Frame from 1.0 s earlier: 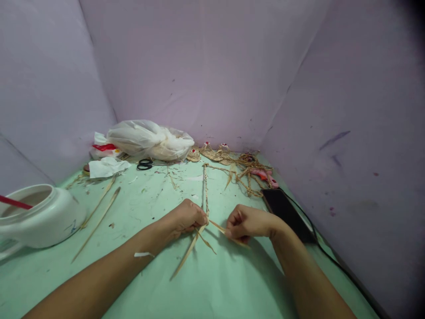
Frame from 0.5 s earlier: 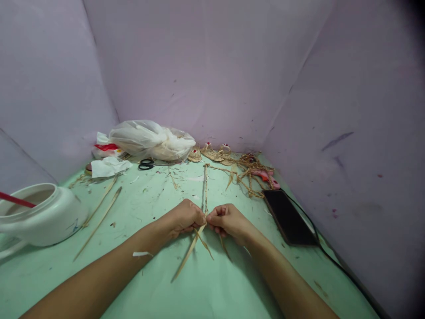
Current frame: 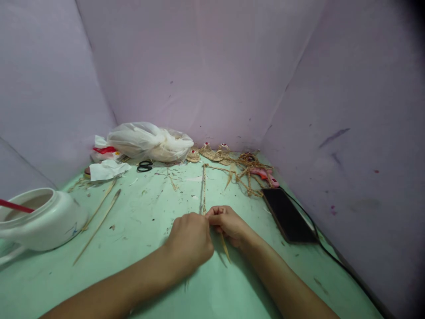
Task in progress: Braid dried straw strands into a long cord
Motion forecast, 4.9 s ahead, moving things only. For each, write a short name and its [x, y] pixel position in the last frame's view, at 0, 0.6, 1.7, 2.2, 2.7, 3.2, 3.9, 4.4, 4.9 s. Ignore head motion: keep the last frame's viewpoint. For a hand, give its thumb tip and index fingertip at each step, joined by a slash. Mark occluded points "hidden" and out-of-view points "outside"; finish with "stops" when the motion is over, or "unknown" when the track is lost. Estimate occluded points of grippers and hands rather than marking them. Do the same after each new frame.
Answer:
braided straw cord: [205, 206] [204, 209] [205, 209] [203, 211] [204, 209] [204, 211] [204, 216] [201, 217] [197, 217]
dried straw strand: [98, 227] [98, 227] [98, 227] [98, 227] [98, 227] [98, 227] [98, 227] [98, 227] [155, 207]
left hand: [204, 233]/[203, 237] [206, 225]/[206, 230] [205, 225]/[201, 227] [197, 229]/[195, 236] [206, 245]/[202, 251] [203, 227]/[202, 229] [203, 230]/[201, 231] unknown
right hand: [208, 223]/[207, 222] [206, 225]/[206, 222] [211, 218]/[210, 221] [206, 227]/[210, 228] [208, 229]/[207, 228] [204, 225]/[205, 226] [239, 200]/[241, 205] [125, 194]/[129, 198] [135, 180]/[134, 176]

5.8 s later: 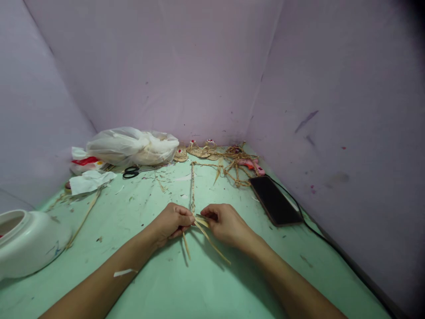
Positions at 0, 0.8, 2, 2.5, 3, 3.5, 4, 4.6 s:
left hand: [196, 220]/[192, 227] [196, 220]/[190, 228] [196, 223]/[190, 230] [197, 225]/[193, 232] [193, 227]/[191, 232] [198, 221]/[198, 232] [192, 221]/[187, 227] [203, 230]/[204, 232]
right hand: [211, 221]/[200, 219] [212, 223]/[201, 221] [200, 224]/[198, 227] [204, 225]/[201, 227] [201, 224]/[202, 226] [198, 222]/[201, 224] [200, 226]/[207, 223] [202, 227]/[203, 226]

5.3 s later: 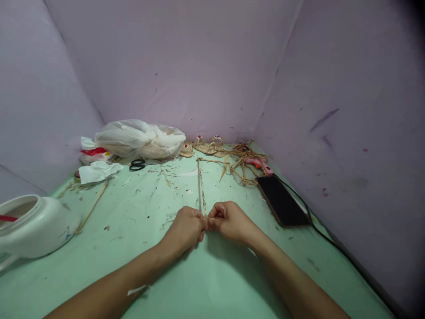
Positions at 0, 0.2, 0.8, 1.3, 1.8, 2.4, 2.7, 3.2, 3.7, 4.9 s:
left hand: [205, 224]/[204, 232] [207, 223]/[203, 234] [207, 223]/[203, 231] [212, 221]/[207, 230] [205, 224]/[203, 229] [208, 224]/[206, 228] [207, 224]/[203, 229] [203, 222]/[205, 220] [206, 221]/[200, 234] [201, 223]/[201, 224]
right hand: [210, 223]/[211, 223] [211, 222]/[210, 222] [213, 236]/[209, 242] [210, 220]/[205, 219] [210, 220]/[212, 226] [216, 218]/[213, 223] [207, 214]/[208, 222] [206, 214]/[212, 219] [206, 215]/[207, 218] [205, 221]/[209, 219]

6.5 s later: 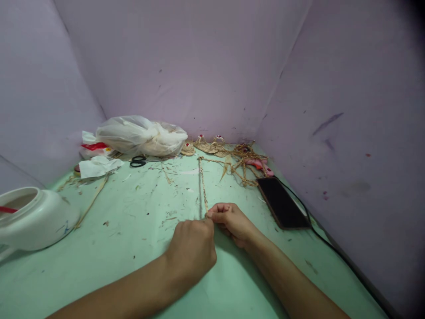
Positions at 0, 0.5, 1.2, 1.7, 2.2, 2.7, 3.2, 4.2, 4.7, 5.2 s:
dried straw strand: [94, 201] [94, 201] [94, 201] [94, 201] [94, 201] [94, 201] [94, 201] [94, 201] [94, 201] [158, 175]
left hand: [209, 233]/[209, 234] [202, 209]/[204, 209] [206, 221]/[205, 226] [205, 223]/[207, 226] [207, 224]/[206, 227] [208, 222]/[204, 226] [208, 222]/[206, 227] [207, 224]/[208, 228] unknown
right hand: [207, 216]/[211, 218] [206, 217]/[211, 221] [211, 220]/[210, 224] [210, 240]/[203, 236] [206, 221]/[206, 224] [208, 224]/[212, 224] [212, 223]/[214, 227] [215, 194]/[218, 197] [106, 184]/[110, 186] [133, 172]/[132, 164]

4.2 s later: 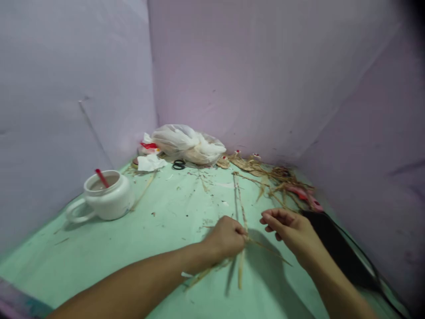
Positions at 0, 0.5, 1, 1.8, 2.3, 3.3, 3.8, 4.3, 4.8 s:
dried straw strand: [144, 191] [144, 191] [210, 182] [275, 247] [280, 251] hidden hidden hidden hidden
right hand: [257, 212]/[258, 216] [153, 178]/[155, 180] [186, 174]/[186, 167] [257, 237]/[247, 231] [252, 234]/[242, 235] [245, 239]/[246, 245] [243, 237]/[248, 243] [242, 237]/[245, 246] [245, 237]/[246, 241]

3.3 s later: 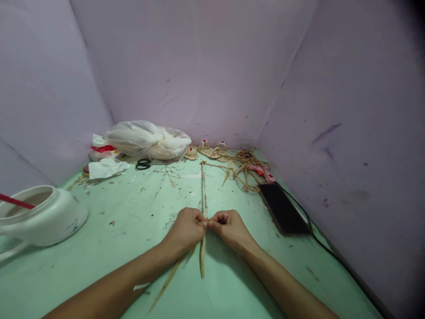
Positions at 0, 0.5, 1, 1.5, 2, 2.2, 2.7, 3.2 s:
left hand: [205, 225]/[205, 229] [201, 229]/[202, 232] [203, 224]/[195, 229] [206, 250]/[213, 245] [205, 222]/[206, 212] [207, 227]/[210, 227] [206, 228]/[205, 230] [206, 227]/[201, 233]

